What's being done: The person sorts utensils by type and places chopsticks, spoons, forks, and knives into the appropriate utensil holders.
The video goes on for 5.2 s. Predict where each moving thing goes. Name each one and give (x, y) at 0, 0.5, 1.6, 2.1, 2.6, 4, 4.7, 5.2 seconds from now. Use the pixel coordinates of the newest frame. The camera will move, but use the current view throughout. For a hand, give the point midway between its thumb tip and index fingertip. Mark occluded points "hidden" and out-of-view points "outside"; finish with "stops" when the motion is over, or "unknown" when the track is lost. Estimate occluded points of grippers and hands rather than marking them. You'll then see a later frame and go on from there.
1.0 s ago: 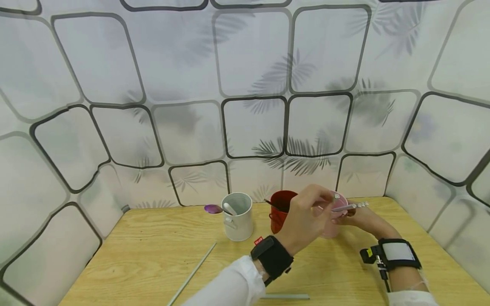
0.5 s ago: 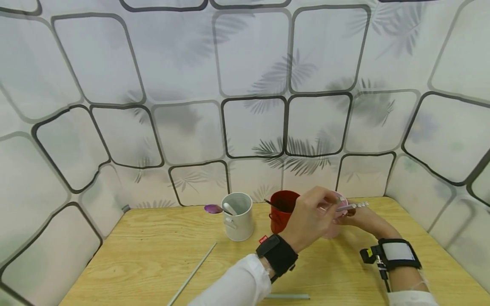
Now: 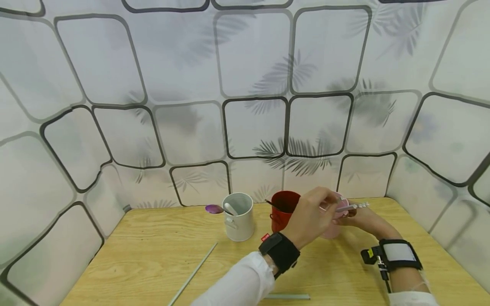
left hand: (338, 204) (340, 207) (328, 226) (307, 224) (267, 233) (203, 248) (203, 262) (202, 262)

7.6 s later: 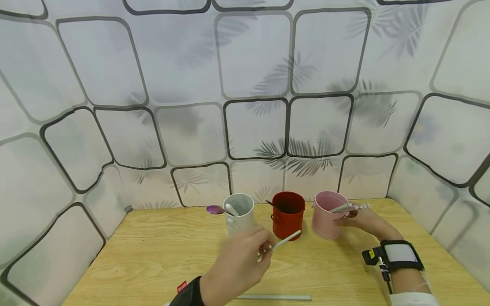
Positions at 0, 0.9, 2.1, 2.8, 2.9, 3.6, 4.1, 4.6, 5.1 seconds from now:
pale green chopstick: (274, 247) (302, 209) (325, 199) (328, 204) (330, 204) (339, 205) (340, 206) (339, 207) (336, 209)
left hand: (273, 251) (302, 218) (327, 200) (333, 202) (334, 204) (337, 208) (339, 209) (338, 210) (330, 213)

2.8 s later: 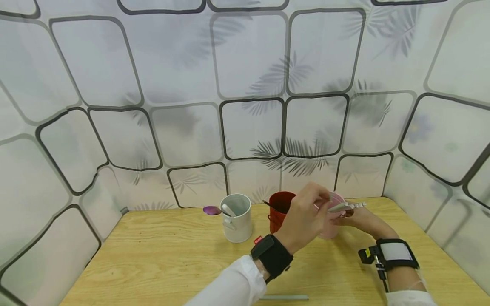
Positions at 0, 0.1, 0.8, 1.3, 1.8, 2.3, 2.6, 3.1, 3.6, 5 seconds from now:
pale green chopstick: (325, 203) (326, 203) (335, 204) stops
pale green chopstick: (267, 297) (267, 297) (267, 297) (267, 297) (267, 297) (267, 297) (267, 297) (267, 297) (267, 297) (291, 298)
left hand: (329, 202) (330, 203) (333, 207) (335, 209) (335, 210) (326, 213) (322, 217) (306, 227) (295, 244) (286, 299)

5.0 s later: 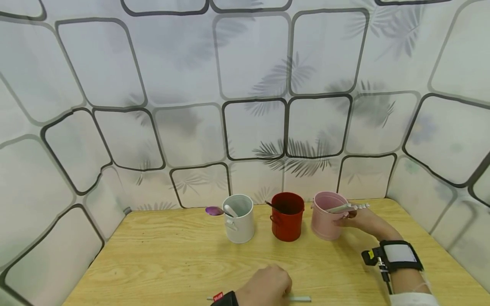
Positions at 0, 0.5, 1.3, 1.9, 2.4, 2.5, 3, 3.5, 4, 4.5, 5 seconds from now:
pale green chopstick: (293, 298) (292, 299) (299, 280) (313, 252) (314, 230) (310, 227) (315, 211) (317, 190) (324, 195) (329, 200) (333, 202)
left hand: (289, 300) (288, 304) (294, 281) (310, 255) (314, 233) (313, 229) (314, 214) (317, 192) (324, 196) (329, 203) (331, 205)

